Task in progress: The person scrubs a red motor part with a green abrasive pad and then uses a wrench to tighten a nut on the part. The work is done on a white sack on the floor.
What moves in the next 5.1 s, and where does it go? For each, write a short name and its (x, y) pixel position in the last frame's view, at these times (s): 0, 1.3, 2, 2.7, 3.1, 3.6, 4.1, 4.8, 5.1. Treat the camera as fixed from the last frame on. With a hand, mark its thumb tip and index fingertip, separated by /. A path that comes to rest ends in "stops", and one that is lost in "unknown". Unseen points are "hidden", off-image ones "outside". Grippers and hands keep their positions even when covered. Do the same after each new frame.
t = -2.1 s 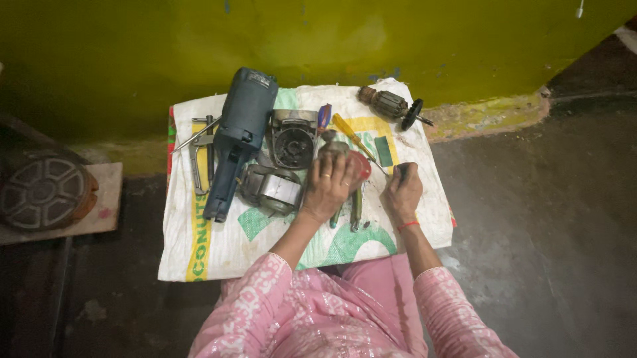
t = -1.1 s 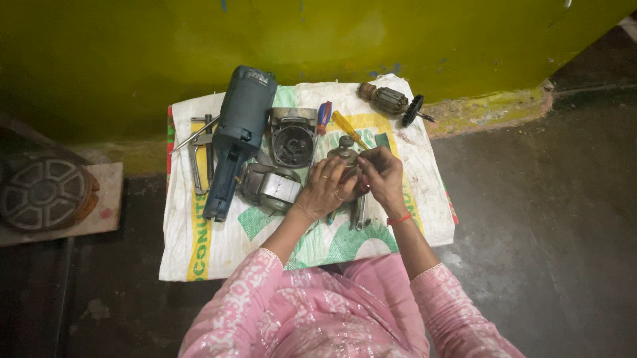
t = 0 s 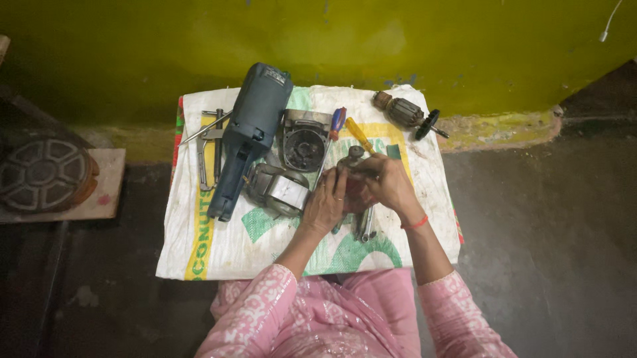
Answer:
right hand: (364, 178)/(358, 167) (349, 179)/(358, 168) (352, 171)/(363, 173) (353, 172)/(366, 177) (350, 173)/(364, 180) (355, 170)/(362, 169) stops

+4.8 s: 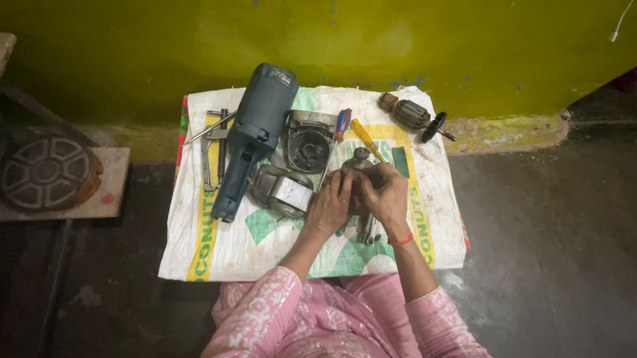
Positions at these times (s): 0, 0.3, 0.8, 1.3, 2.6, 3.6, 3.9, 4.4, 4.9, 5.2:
red motor part with metal shaft: (357, 183) (358, 182) (358, 183) (357, 183) (360, 178) (352, 158) (352, 158) (360, 162) stops
silver ring wrench: (372, 224) (372, 224) (372, 224) (372, 224) (372, 224) (372, 224) (372, 224) (379, 215) (401, 198) (411, 200)
left hand: (343, 199)/(347, 173) (342, 199)/(346, 172) (343, 195)/(348, 171) (342, 196)/(348, 172) (344, 199)/(335, 168) (337, 176)/(342, 167) (335, 158)/(332, 163) (346, 174)/(348, 162) (349, 176)/(347, 165) (346, 177)/(342, 163)
right hand: (362, 176)/(367, 174) (362, 175)/(369, 173) (363, 174)/(369, 172) (361, 172)/(373, 179) (366, 159)/(368, 143) (370, 153)/(374, 141) (396, 178)/(400, 162) (378, 197)/(385, 196) (396, 189)/(398, 185) (392, 182)/(392, 173)

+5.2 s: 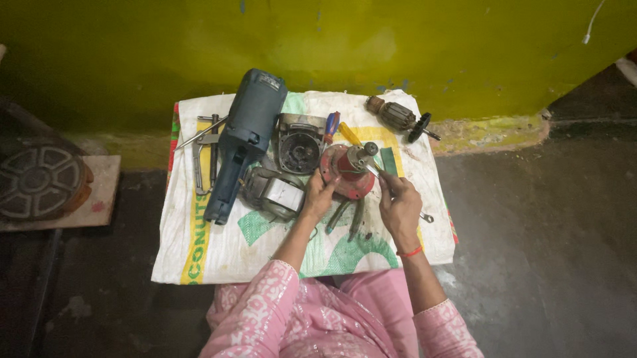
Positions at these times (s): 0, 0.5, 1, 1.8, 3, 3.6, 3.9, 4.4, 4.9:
silver ring wrench: (398, 192) (392, 179) (382, 193) (393, 185) (388, 166) (393, 169) (393, 176) (371, 205) (397, 184)
left hand: (338, 178)/(334, 164) (337, 178)/(333, 165) (337, 176)/(334, 163) (339, 173)/(334, 159) (337, 174)/(332, 160) (339, 175)/(333, 162) (335, 176)/(333, 162) (336, 177)/(323, 162) (336, 173)/(322, 161)
right hand: (382, 180)/(382, 172) (382, 175)/(380, 168) (372, 187)/(376, 182) (384, 187)/(378, 171) (374, 202)/(380, 182) (392, 182)/(402, 171) (382, 174)/(383, 168) (366, 191)/(364, 185) (381, 173)/(385, 177)

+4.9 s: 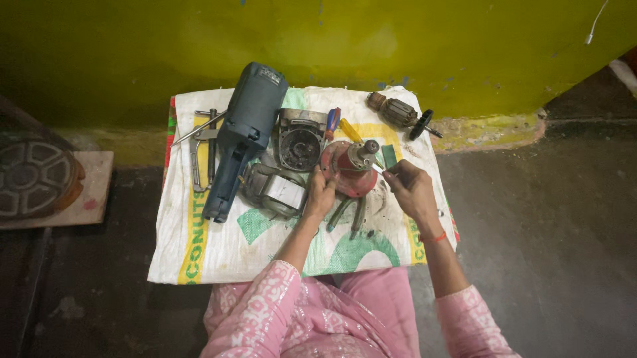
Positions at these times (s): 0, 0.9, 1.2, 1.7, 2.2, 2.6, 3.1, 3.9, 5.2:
silver ring wrench: (400, 184) (395, 155) (396, 161) (367, 209) (401, 186) (397, 164) (398, 165) (398, 182) (376, 201)
right hand: (385, 173)/(389, 177) (382, 159)/(385, 156) (379, 161)/(377, 158) (362, 179)/(357, 186) (383, 173)/(384, 177) (378, 163)/(391, 163) (376, 163)/(381, 163) (378, 168)/(381, 173) (368, 179)/(368, 184)

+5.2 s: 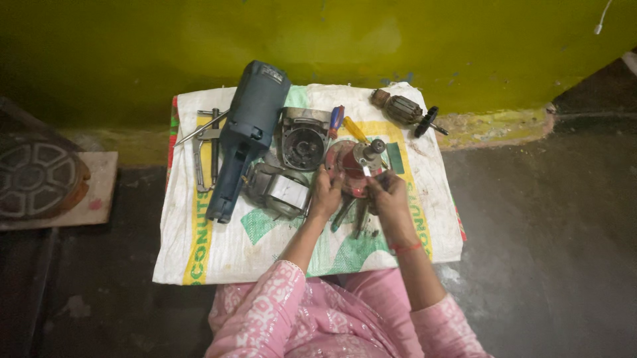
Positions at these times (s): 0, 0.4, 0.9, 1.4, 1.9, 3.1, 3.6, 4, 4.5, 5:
silver ring wrench: (379, 202) (404, 177) (403, 155) (403, 177) (387, 199) (407, 173) (382, 204) (413, 184) (407, 164) (409, 191)
right hand: (370, 180)/(371, 185) (382, 165)/(387, 167) (382, 161)/(385, 157) (376, 167)/(377, 162) (373, 176)/(380, 176) (380, 167)/(387, 168) (373, 175)/(377, 179) (386, 171)/(395, 174) (386, 166)/(387, 163) (378, 170)/(388, 177)

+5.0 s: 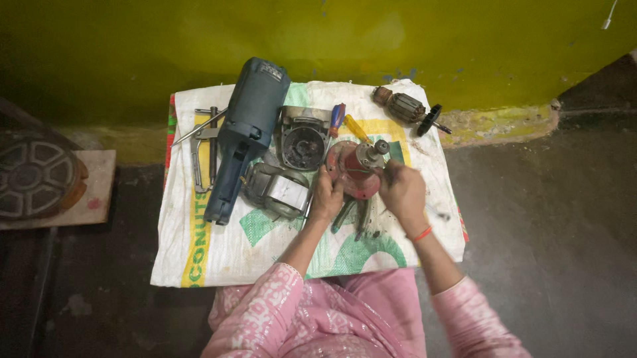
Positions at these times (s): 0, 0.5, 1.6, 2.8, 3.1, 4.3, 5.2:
silver ring wrench: (408, 190) (409, 198) (407, 163) (393, 164) (410, 165) (406, 169) (405, 184)
right hand: (376, 169)/(387, 175) (391, 170)/(397, 175) (380, 162)/(382, 160) (414, 157)/(410, 150) (420, 156)/(422, 153) (383, 168)/(375, 161) (385, 175)/(381, 166)

